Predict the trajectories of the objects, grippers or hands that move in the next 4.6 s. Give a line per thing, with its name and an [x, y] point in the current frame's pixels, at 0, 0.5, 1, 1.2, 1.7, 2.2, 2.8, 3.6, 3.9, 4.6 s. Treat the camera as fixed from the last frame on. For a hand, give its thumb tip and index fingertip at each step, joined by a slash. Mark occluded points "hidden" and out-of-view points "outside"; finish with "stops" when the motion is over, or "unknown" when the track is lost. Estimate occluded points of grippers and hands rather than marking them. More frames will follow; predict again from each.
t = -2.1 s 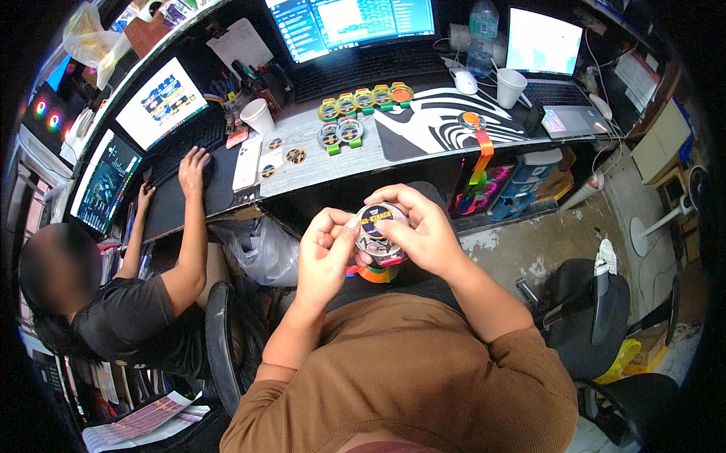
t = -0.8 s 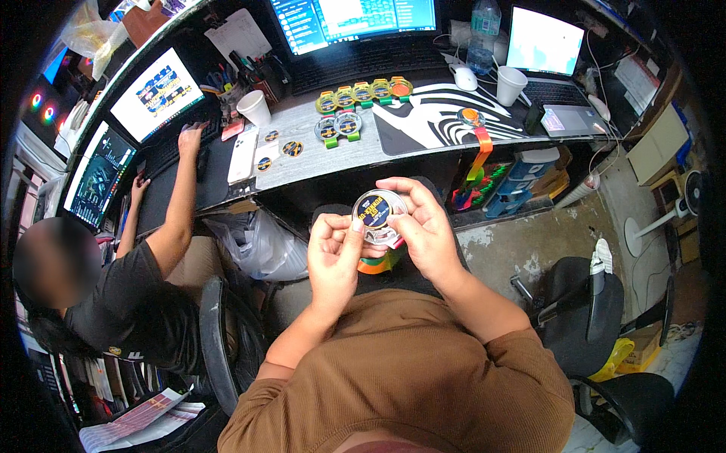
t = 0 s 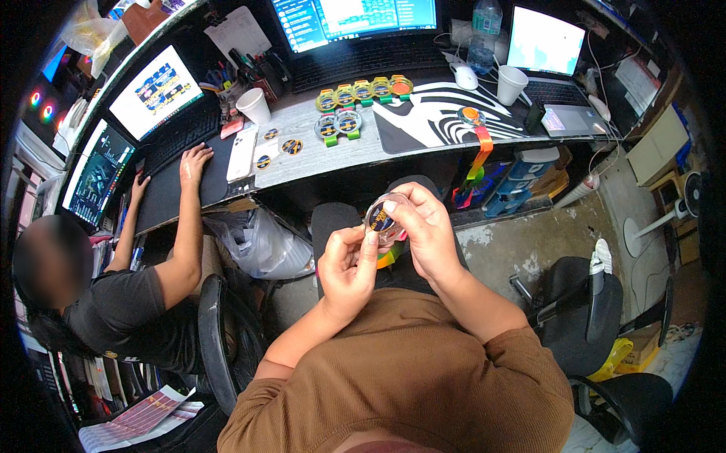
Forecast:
silver medal with rainbow ribbon: [387, 219] [387, 220] [377, 214] [377, 214] [376, 215] [373, 217] [364, 220] [364, 229] [343, 214] [270, 250]
left hand: [372, 237]/[366, 232] [375, 237]/[369, 232] [351, 220]/[351, 219] [351, 219]/[351, 222] [347, 220]/[348, 221] [354, 221]/[351, 194] [344, 208]/[354, 204] [366, 220]/[368, 200] [335, 206]/[337, 187] [263, 242]/[266, 238]
right hand: [390, 202]/[386, 201] [386, 206]/[387, 203] [395, 209]/[386, 195] [394, 209]/[385, 195] [393, 209]/[383, 195] [388, 213]/[381, 193] [374, 232]/[377, 217] [379, 221]/[373, 208] [381, 240]/[381, 252] [475, 200]/[475, 204]

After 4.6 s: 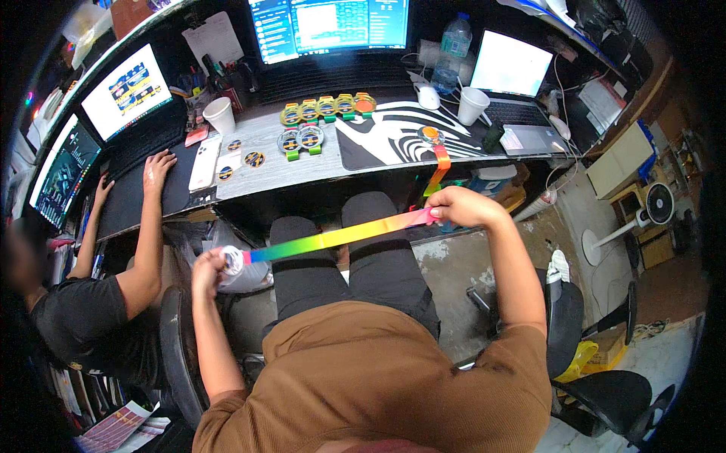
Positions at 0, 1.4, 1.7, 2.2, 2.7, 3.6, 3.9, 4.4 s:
silver medal with rainbow ribbon: [230, 263] [282, 314] [285, 317] [363, 316] [342, 293] [337, 267] [329, 266] [338, 281]
left hand: [222, 254]/[225, 250] [384, 202]/[390, 236] [393, 203]/[394, 240] [411, 179]/[419, 213] [436, 133]/[442, 123] [343, 129]/[340, 93] [339, 153]/[342, 124] [338, 154]/[347, 112]
right hand: [431, 215]/[431, 220] [423, 196]/[419, 189] [437, 206]/[433, 194] [459, 170]/[473, 177] [436, 124]/[428, 110] [364, 204]/[362, 185] [405, 141]/[399, 133] [361, 236]/[356, 223]

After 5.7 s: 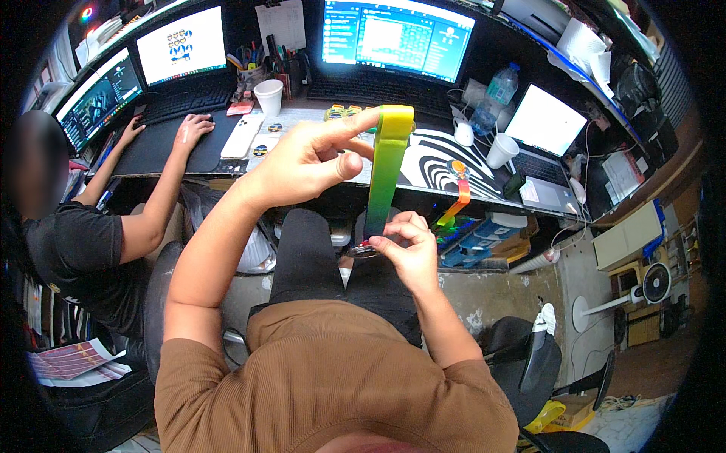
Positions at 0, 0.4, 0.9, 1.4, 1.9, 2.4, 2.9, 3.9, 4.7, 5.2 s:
silver medal with rainbow ribbon: [365, 250] [367, 243] [371, 230] [379, 251] [381, 219] [379, 217] [367, 209] [368, 142] stops
left hand: [367, 164]/[382, 105] [341, 228]/[391, 192] [343, 254]/[384, 228] [378, 254]/[389, 196] [370, 237]/[380, 182] [367, 232]/[375, 180] [361, 221]/[368, 189] [389, 179]/[377, 160] [383, 224]/[375, 197] [388, 255]/[386, 229]
right hand: [374, 237]/[380, 235] [388, 228]/[379, 226] [420, 238]/[418, 233] [422, 225]/[410, 204] [396, 216]/[406, 183] [392, 215]/[398, 189] [378, 208]/[390, 192] [376, 144]/[382, 138] [466, 156]/[474, 160] [467, 174]/[483, 169]

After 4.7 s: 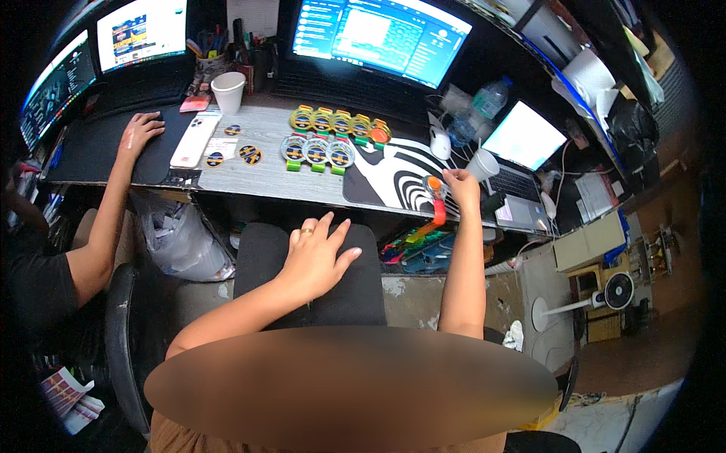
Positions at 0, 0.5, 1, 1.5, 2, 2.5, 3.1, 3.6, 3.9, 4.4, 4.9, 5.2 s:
silver medal with rainbow ribbon: [434, 185] [441, 184] [267, 279] [231, 282] [179, 229] [241, 259] [288, 274] [294, 276] [303, 303] [313, 311] [299, 296] [295, 291]
round navy and yellow sticker: [251, 154] [251, 154] [251, 154] [251, 154] [245, 156] [306, 242] [333, 260] [342, 264] [334, 272] [337, 271] [348, 257] [341, 243]
round white sticker backing paper: hidden hidden hidden hidden hidden hidden hidden [334, 271] [337, 270] [343, 270] stops
left hand: [355, 253]/[346, 221] [363, 293]/[360, 262] [253, 242]/[297, 242] [249, 292]/[257, 254] [208, 214]/[192, 196] [280, 252]/[272, 223] [320, 265]/[315, 240] [332, 282]/[323, 269] [319, 283]/[339, 275] [325, 273]/[347, 273] [334, 274]/[332, 266] [330, 264]/[331, 266]
right hand: [442, 170]/[449, 174] [440, 187]/[457, 183] [314, 273]/[296, 272] [237, 136]/[252, 126] [244, 146]/[240, 145] [301, 236]/[298, 213] [334, 253]/[332, 237] [345, 262]/[345, 245] [344, 270]/[338, 250] [348, 273]/[357, 242] [356, 265]/[358, 254] [357, 270]/[374, 251]

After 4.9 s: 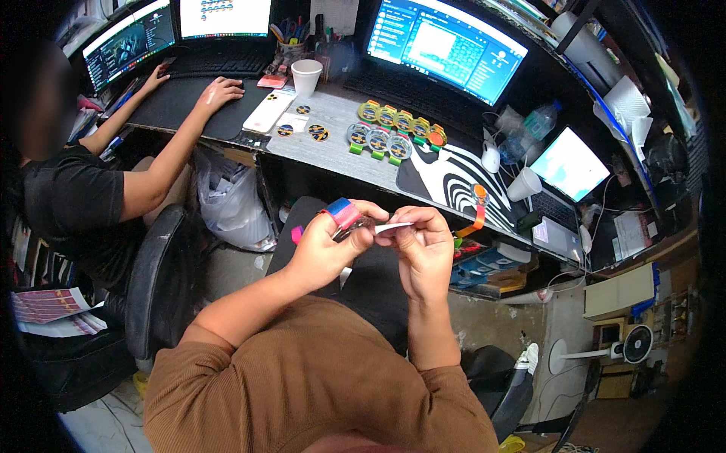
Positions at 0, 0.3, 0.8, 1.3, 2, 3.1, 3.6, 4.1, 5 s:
silver medal with rainbow ribbon: [346, 230] [343, 228] [357, 245] [366, 252] [366, 257] [362, 241] [345, 297] [331, 271] [346, 230]
round navy and yellow sticker: [392, 225] [388, 212] [426, 222] [367, 270] [366, 271] [363, 255] [348, 304] [336, 275] [346, 239]
round white sticker backing paper: [391, 229] [389, 228] hidden hidden [360, 286] [351, 295] hidden hidden hidden
left hand: [378, 227]/[378, 223] [376, 221]/[376, 225] [355, 193]/[402, 221] [361, 195]/[412, 220] [361, 198]/[414, 222] [369, 236]/[394, 204] [354, 297]/[366, 287] [336, 251]/[354, 248] [324, 187]/[366, 199]
right hand: [399, 226]/[402, 218] [399, 231]/[416, 216] [427, 240]/[430, 236] [380, 288]/[376, 287] [374, 295]/[368, 294] [368, 318]/[363, 309] [241, 227]/[239, 224] [267, 210]/[261, 201] [341, 260]/[347, 228]

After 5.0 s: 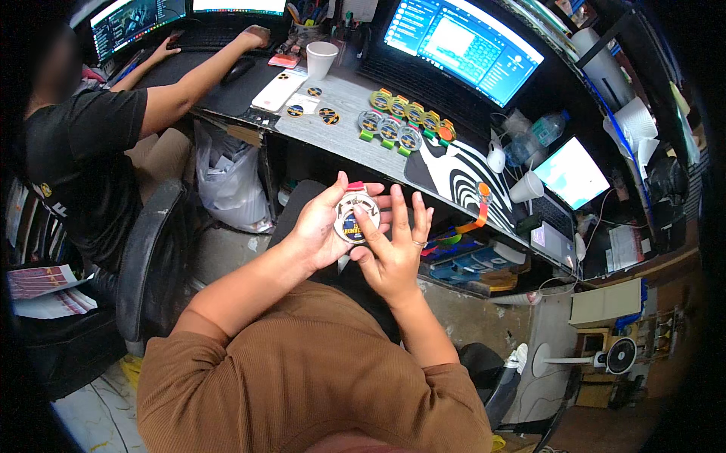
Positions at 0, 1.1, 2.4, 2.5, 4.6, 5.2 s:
silver medal with rainbow ribbon: [356, 217] [371, 228] [395, 226] [396, 226] [400, 232] [398, 223]
round navy and yellow sticker: [354, 226] [368, 234] [402, 224] [402, 224] [401, 227] [397, 215]
left hand: [337, 172]/[378, 188] [336, 196]/[381, 201] [377, 228]/[382, 223] [378, 230]/[382, 222] [382, 240]/[385, 226] [376, 225]/[378, 214]
right hand: [349, 248]/[357, 215] [372, 225]/[388, 203] [399, 220]/[404, 201] [400, 217]/[404, 201] [408, 221]/[403, 204] [402, 233]/[414, 197]

